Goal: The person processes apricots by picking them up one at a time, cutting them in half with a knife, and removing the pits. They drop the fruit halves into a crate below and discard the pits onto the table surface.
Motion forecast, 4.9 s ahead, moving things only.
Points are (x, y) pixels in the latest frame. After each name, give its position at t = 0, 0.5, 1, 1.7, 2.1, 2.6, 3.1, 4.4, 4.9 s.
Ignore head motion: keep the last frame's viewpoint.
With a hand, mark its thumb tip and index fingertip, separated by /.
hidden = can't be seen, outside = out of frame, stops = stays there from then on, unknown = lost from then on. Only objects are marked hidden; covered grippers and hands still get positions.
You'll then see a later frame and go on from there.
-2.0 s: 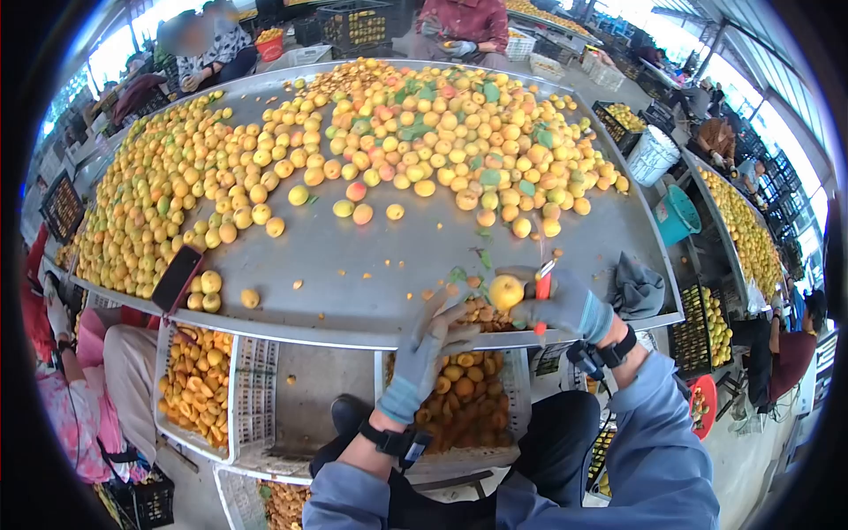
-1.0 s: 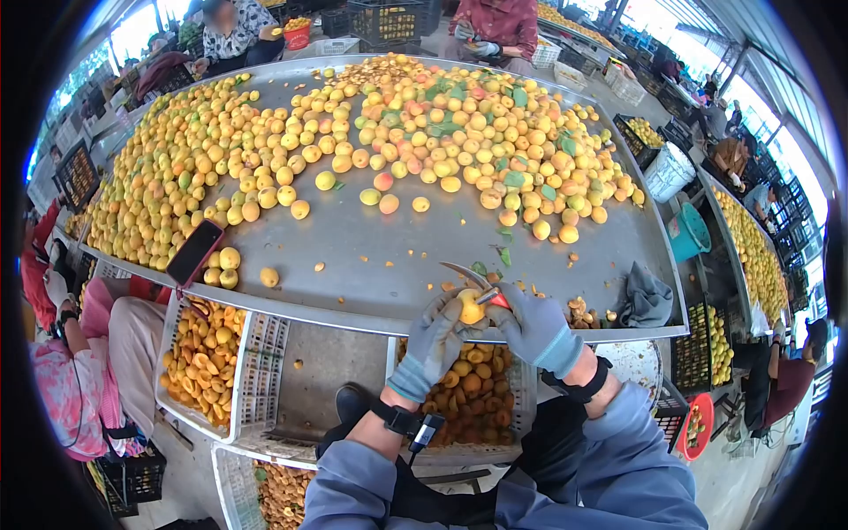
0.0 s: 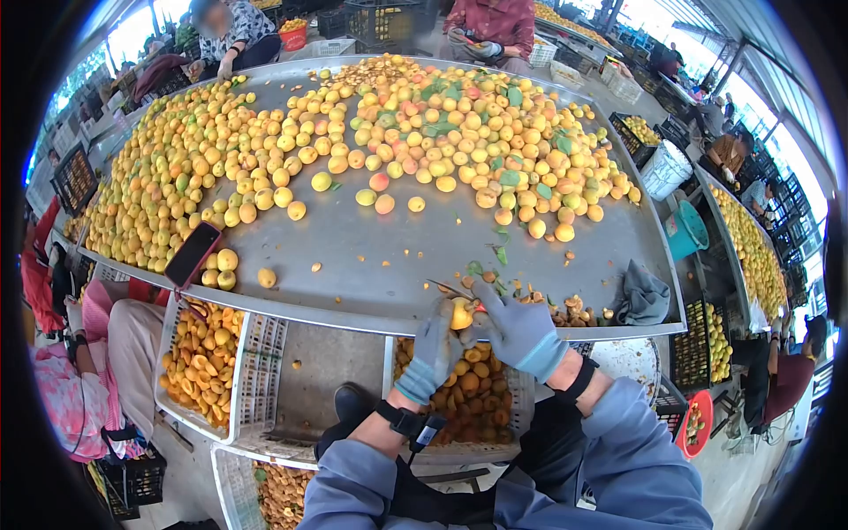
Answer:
red-handled curved knife: (473, 302) (461, 300) (456, 296) (461, 288) (506, 265) (492, 270) (483, 274) (499, 273) (481, 316)
yellow apricot: (460, 314) (448, 309) (442, 306) (444, 299) (447, 293) (453, 293) (454, 297) (467, 305) (449, 299)
left hand: (450, 306)/(469, 303) (435, 298)/(455, 294) (451, 309)/(445, 292) (460, 308)/(449, 292) (440, 286)/(445, 276) (437, 285)/(450, 276) (437, 288)/(452, 279) (462, 302)/(472, 284) (430, 296)/(448, 276)
right hand: (489, 328)/(477, 280) (466, 323)/(464, 284) (460, 318)/(473, 313) (467, 296)/(457, 327) (519, 259)/(494, 289) (503, 284)/(493, 305) (485, 295)/(490, 289) (504, 297)/(509, 273) (485, 338)/(486, 333)

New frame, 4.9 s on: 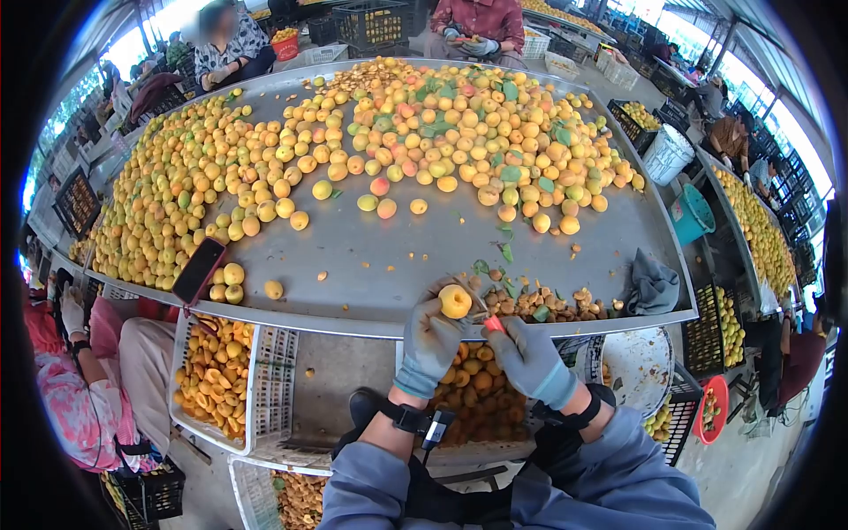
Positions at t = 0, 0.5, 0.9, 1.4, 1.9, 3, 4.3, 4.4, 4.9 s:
red-handled curved knife: (488, 317) (480, 323) (481, 324) (494, 326) (497, 332) (495, 336) (477, 326) stops
yellow apricot: (454, 301) (456, 303) (461, 304) (472, 301) (473, 303) (474, 308) (460, 299) stops
left hand: (435, 299)/(453, 278) (439, 304)/(462, 282) (448, 301)/(466, 281) (460, 301)/(469, 282) (470, 311)/(464, 275) (466, 303)/(471, 292) (449, 292)/(464, 292) stops
right hand: (492, 339)/(493, 333) (481, 345)/(487, 333) (482, 348)/(487, 337) (494, 348)/(496, 341) (493, 354)/(501, 335) (488, 358)/(498, 344) (472, 347)/(485, 337) stops

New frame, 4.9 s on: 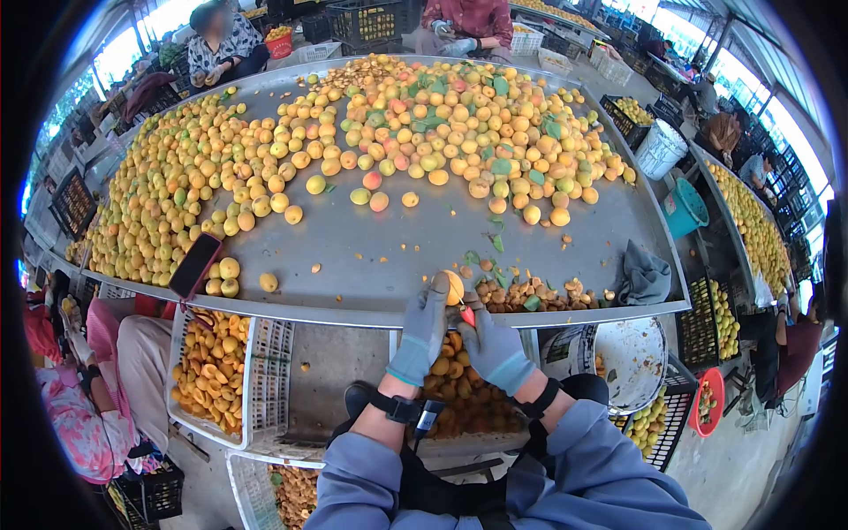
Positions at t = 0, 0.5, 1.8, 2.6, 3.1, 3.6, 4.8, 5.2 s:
red-handled curved knife: (465, 311) (510, 281) hidden (513, 267) (513, 267) (513, 267) (506, 273) (513, 272)
yellow apricot: (450, 288) (479, 252) (466, 271) (463, 289) (452, 298) (422, 287) (434, 293) (442, 296)
apricot half: hidden hidden hidden hidden (480, 293) (478, 343) hidden hidden
left hand: (437, 277)/(455, 282) (440, 276)/(443, 275) (459, 287)/(454, 268) (463, 294)/(463, 284) (437, 293)/(457, 300) (404, 272)/(433, 272) (412, 273)/(449, 279) (426, 280)/(451, 283)
right hand: (459, 330)/(475, 320) (517, 291)/(527, 286) (467, 288)/(466, 258) (473, 272)/(473, 277) (485, 275)/(476, 278) (482, 323)/(470, 323) (487, 283)/(489, 270) (488, 276)/(489, 267)

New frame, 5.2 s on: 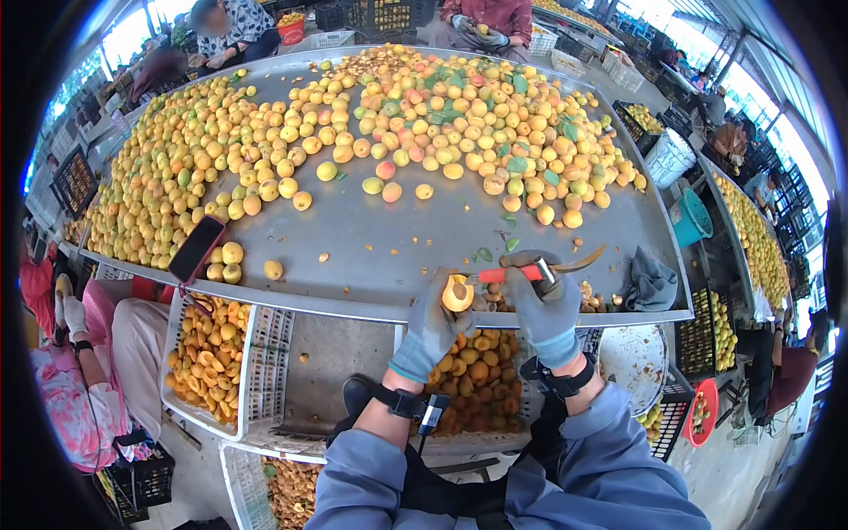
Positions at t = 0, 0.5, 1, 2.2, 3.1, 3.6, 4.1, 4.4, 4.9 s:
red-handled curved knife: (535, 272) (528, 287) (579, 356) (612, 446) (587, 354) (568, 303) (547, 290) (546, 285) (546, 282)
yellow apricot: (457, 293) (455, 293) (510, 346) (535, 417) (505, 344) (487, 301) (484, 297) (475, 292) (468, 285)
left hand: (443, 275)/(467, 280) (444, 278)/(462, 277) (506, 322)/(520, 344) (533, 399)/(549, 401) (500, 317)/(512, 343) (480, 289)/(488, 281) (482, 283)/(483, 278) (473, 279)/(482, 279) (454, 258)/(476, 277)
right hand: (511, 275)/(512, 266) (506, 290)/(501, 276) (560, 361)/(566, 343) (594, 443)/(597, 430) (563, 350)/(552, 339) (546, 297)/(537, 289) (522, 289)/(507, 288) (526, 277)/(507, 281) (533, 268)/(512, 265)

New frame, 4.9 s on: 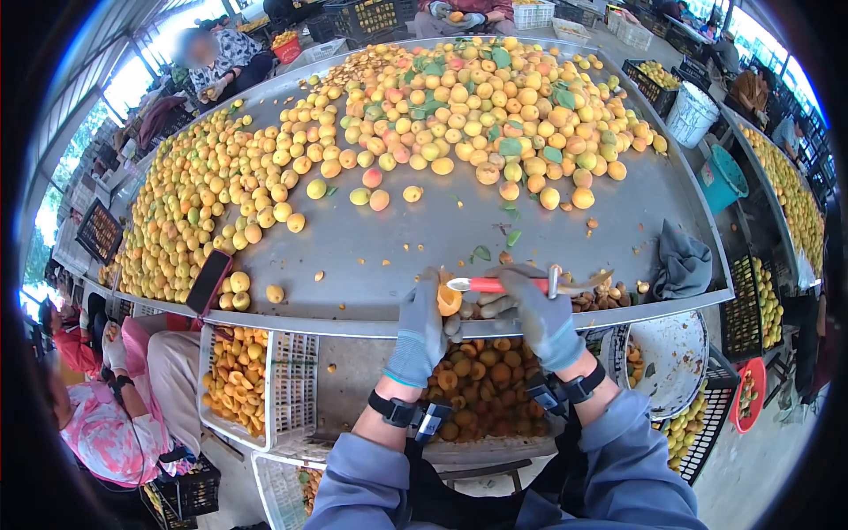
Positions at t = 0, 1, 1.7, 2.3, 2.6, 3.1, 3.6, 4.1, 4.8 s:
red-handled curved knife: (535, 285) (610, 217) (555, 226) (524, 257) (536, 261) (518, 294) (513, 274) (474, 297) (472, 303)
yellow apricot: (549, 197) (549, 197) (533, 228) (534, 276) (528, 269) (483, 291) (459, 277) stops
orange apricot: (535, 183) (535, 183) (502, 216) stops
yellow-orange apricot: (509, 189) (509, 189) (484, 194) (462, 190) stops
left hand: (427, 268)/(458, 286) (504, 341)/(506, 318) (473, 308)/(476, 292) (473, 310)/(474, 292) (475, 307)/(472, 287) (485, 314)/(473, 273) (463, 296)/(448, 261) (454, 294)/(444, 259) (446, 287)/(440, 256)
right hand: (515, 272)/(494, 270) (587, 209)/(588, 195) (542, 229)/(532, 211) (532, 283)/(513, 261) (530, 273)/(516, 254) (497, 298)/(492, 265) (518, 288)/(509, 279) (473, 314)/(475, 325) (468, 321)/(474, 317)

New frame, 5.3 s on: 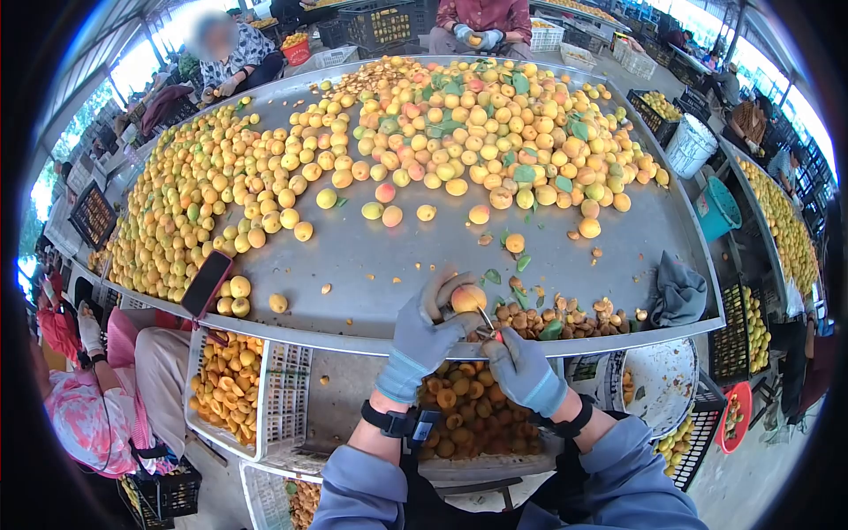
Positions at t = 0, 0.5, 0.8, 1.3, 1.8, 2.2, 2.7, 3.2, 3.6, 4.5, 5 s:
red-handled curved knife: (493, 330) (496, 322) (495, 324) (490, 326) (487, 328) (492, 323) (555, 292) (569, 309) stops
yellow apricot: (468, 299) (470, 295) (461, 294) (468, 298) (470, 298) (468, 294) (478, 299) (503, 315) (506, 316) (511, 319) (503, 322)
left hand: (471, 321)/(452, 265) (472, 306)/(455, 270) (443, 284)/(465, 281) (453, 288)/(474, 289) (453, 289)/(475, 289) (455, 288)/(471, 284) (482, 306)/(476, 283) (512, 328)/(507, 299) (518, 329)/(506, 302) (514, 334)/(507, 313) (505, 336)/(499, 320)
right hand: (487, 348)/(491, 345) (491, 339)/(491, 350) (490, 338)/(489, 349) (484, 339)/(485, 352) (478, 343)/(485, 343) (492, 343)/(495, 334) (548, 294)/(552, 280) (520, 299)/(517, 303) (518, 295)/(518, 308) (520, 311)/(520, 313) (511, 315)/(515, 317)

